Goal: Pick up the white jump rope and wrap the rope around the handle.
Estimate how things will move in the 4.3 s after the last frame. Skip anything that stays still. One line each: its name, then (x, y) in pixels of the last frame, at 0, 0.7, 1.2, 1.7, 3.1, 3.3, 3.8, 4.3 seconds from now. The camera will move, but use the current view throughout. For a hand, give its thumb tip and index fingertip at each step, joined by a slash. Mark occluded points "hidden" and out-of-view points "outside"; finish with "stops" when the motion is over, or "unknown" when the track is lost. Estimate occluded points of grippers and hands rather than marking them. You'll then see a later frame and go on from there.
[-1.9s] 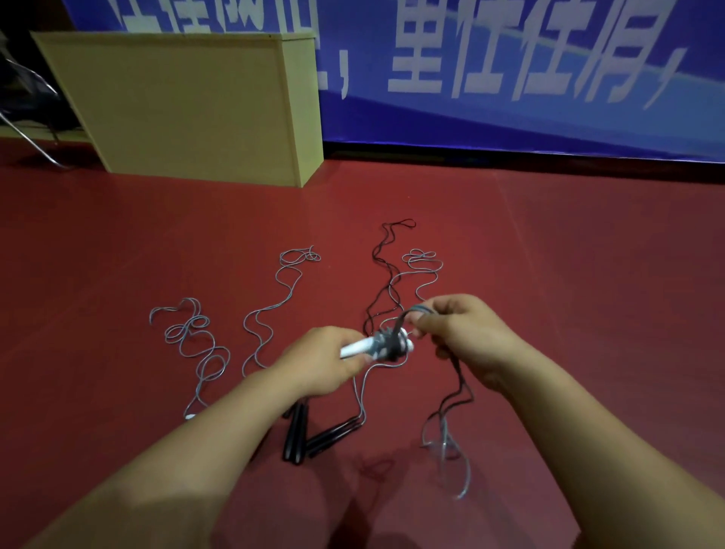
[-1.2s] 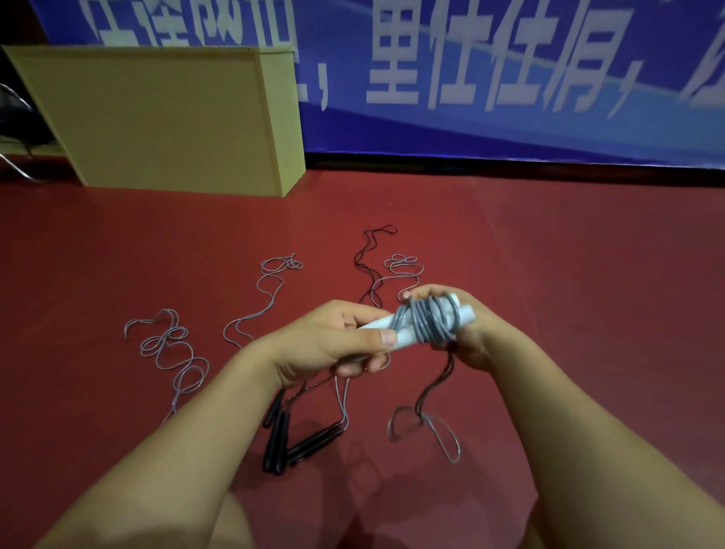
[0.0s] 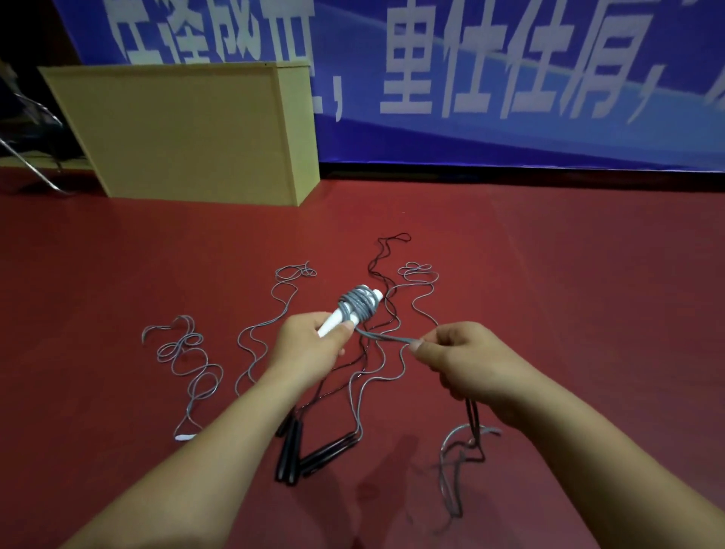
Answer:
white-handled jump rope with gray cord: (352, 309) (366, 367) (390, 402) (420, 396) (335, 298) (343, 302) (362, 335) (402, 380)
left hand: (348, 320)/(347, 332) (360, 375)/(343, 387) (380, 411)/(365, 411) (404, 406)/(392, 409) (332, 316)/(324, 314) (339, 319)/(334, 316) (353, 351)/(352, 345) (383, 386)/(386, 381)
right hand: (406, 343)/(423, 362) (399, 311)/(387, 328) (392, 311)/(389, 332) (427, 299)/(434, 321) (402, 335)/(399, 347) (414, 327)/(403, 334) (388, 319)/(391, 335) (400, 327)/(426, 324)

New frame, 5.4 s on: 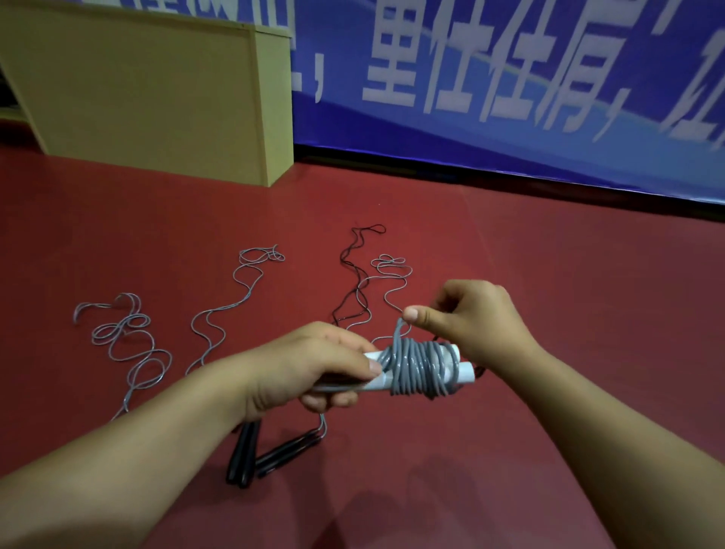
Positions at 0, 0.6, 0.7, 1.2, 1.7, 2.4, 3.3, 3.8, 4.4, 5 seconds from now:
white-handled jump rope with gray cord: (408, 370) (330, 274) (320, 270) (316, 281) (353, 341) (387, 380) (398, 323) (346, 267) (319, 279) (349, 334)
left hand: (377, 373)/(371, 382) (312, 291)/(321, 296) (308, 288)/(312, 296) (306, 298)/(305, 301) (337, 354)/(322, 352) (359, 385)/(351, 393) (365, 340)/(379, 354) (337, 289)/(348, 294) (302, 287)/(307, 300) (342, 343)/(325, 349)
right hand: (400, 309)/(443, 321) (357, 351)/(359, 346) (361, 349)/(364, 353) (350, 366)/(356, 361) (384, 315)/(384, 338) (406, 321)/(438, 312) (420, 317)/(409, 322) (355, 364)/(362, 356) (353, 364)/(358, 380) (364, 350)/(370, 351)

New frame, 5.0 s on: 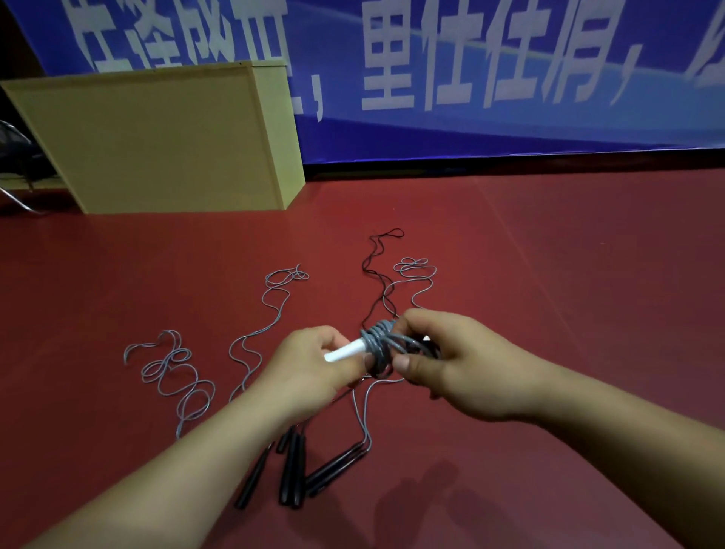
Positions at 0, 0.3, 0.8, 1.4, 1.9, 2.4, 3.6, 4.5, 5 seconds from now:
white-handled jump rope with gray cord: (375, 345) (375, 350) (342, 296) (336, 296) (369, 292) (295, 295) (315, 298) (323, 307) (386, 387)
left hand: (370, 355)/(354, 363) (374, 360)/(362, 374) (337, 317)/(333, 323) (331, 314)/(328, 323) (359, 312)/(358, 325) (289, 309)/(286, 319) (303, 310)/(299, 321) (314, 318)/(304, 328) (363, 384)/(354, 391)
right hand: (392, 359)/(397, 360) (392, 367)/(397, 375) (416, 350)/(428, 362) (409, 336)/(412, 344) (357, 380)/(395, 361) (380, 415)/(372, 406) (425, 317)/(450, 347) (366, 379)/(376, 395) (393, 337)/(382, 349)

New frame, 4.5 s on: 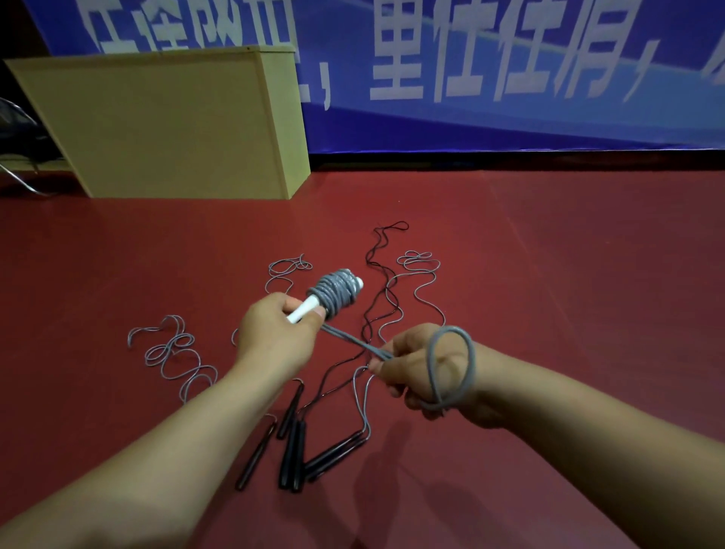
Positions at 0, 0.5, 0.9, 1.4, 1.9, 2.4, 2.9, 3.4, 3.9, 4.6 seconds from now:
white-handled jump rope with gray cord: (330, 294) (390, 375) (414, 419) (434, 353) (361, 303) (351, 301) (368, 304) (403, 366) (388, 335) (362, 303)
left hand: (319, 305)/(310, 315) (367, 372)/(357, 379) (387, 416)/(388, 419) (394, 362)/(393, 360) (337, 313)/(342, 328) (331, 310)/(326, 322) (344, 312)/(330, 321) (376, 356)/(380, 358) (352, 302)/(363, 299) (406, 286)/(396, 285)
right hand: (370, 367)/(380, 382) (398, 326)/(387, 338) (412, 344)/(421, 331) (415, 337)/(426, 337) (376, 384)/(381, 393) (398, 335)/(410, 356) (386, 346)/(386, 376) (414, 330)/(412, 348) (401, 298)/(398, 311) (389, 293)/(378, 315)

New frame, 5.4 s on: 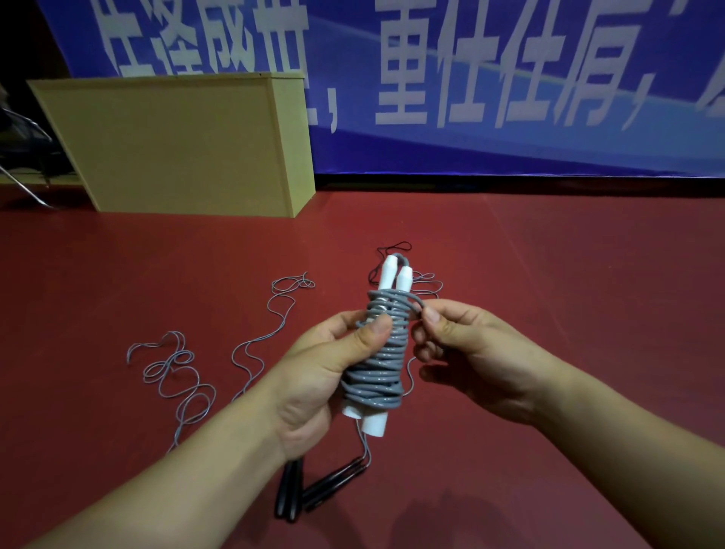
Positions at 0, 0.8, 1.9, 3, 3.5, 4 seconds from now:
white-handled jump rope with gray cord: (379, 349) (360, 373) (366, 398) (355, 417) (351, 425) (359, 426)
left hand: (396, 328)/(394, 320) (374, 299)/(399, 335) (386, 325)/(410, 362) unknown
right hand: (418, 315)/(408, 322) (379, 358)/(373, 360) (409, 346)/(401, 323) (400, 341)/(396, 332) (400, 344)/(397, 345) (398, 338)/(405, 340)

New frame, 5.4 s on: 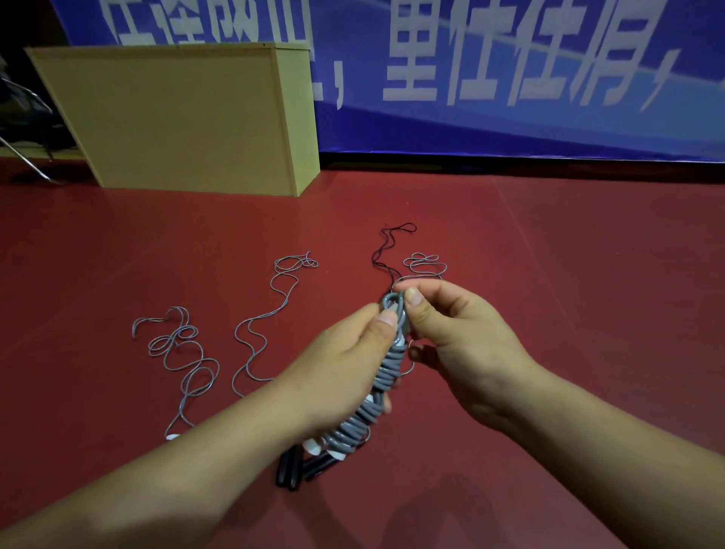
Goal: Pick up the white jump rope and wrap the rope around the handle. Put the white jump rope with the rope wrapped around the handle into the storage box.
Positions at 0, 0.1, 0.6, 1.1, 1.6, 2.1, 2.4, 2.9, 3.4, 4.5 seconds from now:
white-handled jump rope with gray cord: (372, 385) (372, 383) (373, 355) (379, 360) (375, 371) (322, 340) (164, 404) outside outside hidden
left hand: (395, 304)/(394, 341) (408, 314)/(388, 348) (404, 328)/(385, 340) (404, 335)/(380, 355) (404, 357)/(374, 366) (355, 322)/(330, 342) (197, 322)/(195, 360) outside outside (336, 355)/(323, 368)
right hand: (399, 294)/(391, 293) (399, 294)/(390, 295) (406, 308)/(414, 313) (407, 320)/(409, 331) (394, 341)/(393, 347) (367, 292)/(361, 290) (242, 324)/(232, 333) (41, 536)/outside outside (392, 356)/(406, 360)

